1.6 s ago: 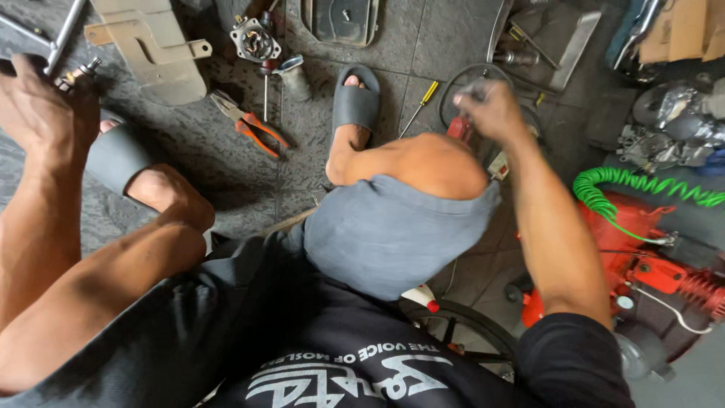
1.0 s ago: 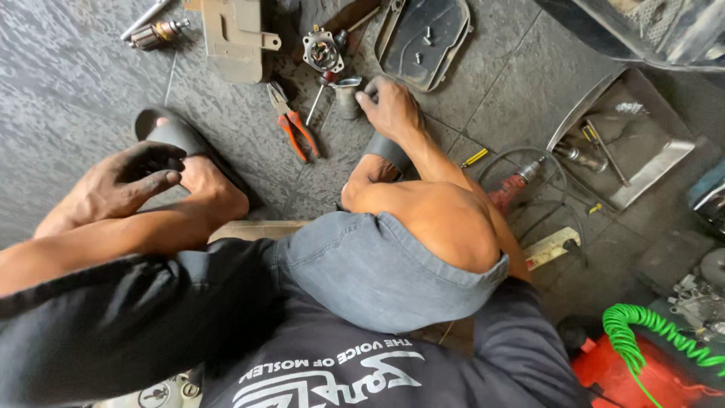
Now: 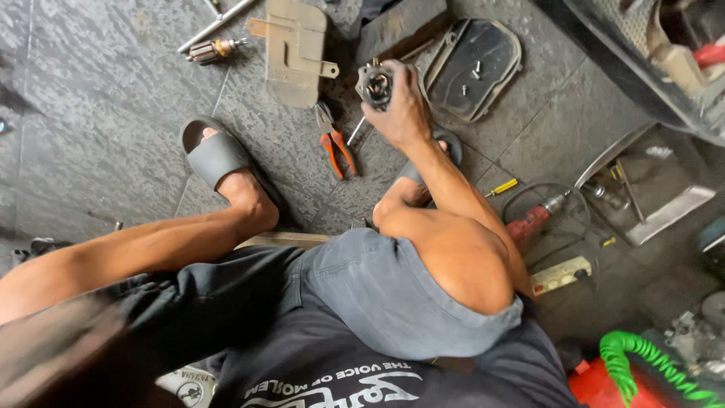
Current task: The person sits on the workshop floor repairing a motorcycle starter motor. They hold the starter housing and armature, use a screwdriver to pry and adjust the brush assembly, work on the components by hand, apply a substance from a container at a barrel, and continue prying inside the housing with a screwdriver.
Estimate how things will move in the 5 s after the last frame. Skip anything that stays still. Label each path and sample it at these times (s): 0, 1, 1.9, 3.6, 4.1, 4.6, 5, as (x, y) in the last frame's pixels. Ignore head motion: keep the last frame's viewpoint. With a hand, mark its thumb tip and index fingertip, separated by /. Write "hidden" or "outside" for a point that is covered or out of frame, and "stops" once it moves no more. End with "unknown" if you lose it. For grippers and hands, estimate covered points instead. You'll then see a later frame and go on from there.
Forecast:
starter motor brush housing: (376, 85) (269, 197) (233, 269) hidden hidden hidden (110, 229)
screwdriver with dark red and black handle: (360, 125) (394, 90) (412, 345) (409, 357) (404, 362) (399, 368) (394, 375)
right hand: (358, 101)/(380, 50) (418, 95)/(418, 67) (443, 400)/(422, 333) (424, 376)/(404, 350) unknown

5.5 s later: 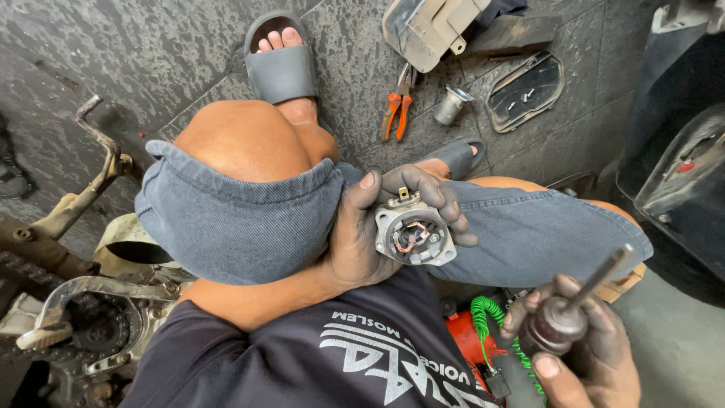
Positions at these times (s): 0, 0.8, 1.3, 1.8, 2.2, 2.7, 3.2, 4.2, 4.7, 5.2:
starter motor brush housing: (413, 232) (425, 238) (424, 223) (426, 221) (427, 217) (429, 222) (423, 217) (421, 223) (422, 224) (420, 217)
screwdriver with dark red and black handle: (563, 314) (548, 293) (560, 274) (556, 281) (553, 274) (545, 264) (505, 306) (494, 306) (495, 307) (501, 310)
left hand: (366, 171)/(430, 207) (395, 173)/(452, 211) (392, 169)/(448, 192) (392, 169)/(447, 191) (396, 168)/(444, 181) (415, 183)/(445, 186) (407, 184)/(439, 192) (395, 182)/(435, 195) (394, 181)/(436, 193) (390, 178)/(425, 182)
right hand: (545, 367)/(558, 309) (527, 311)/(526, 277) (542, 321)/(576, 254) (552, 330)/(582, 266) (549, 320)/(584, 264) (529, 306)/(559, 250) (535, 350)/(537, 302) (525, 353)/(527, 306) (526, 353)/(524, 307) (535, 362)/(536, 310)

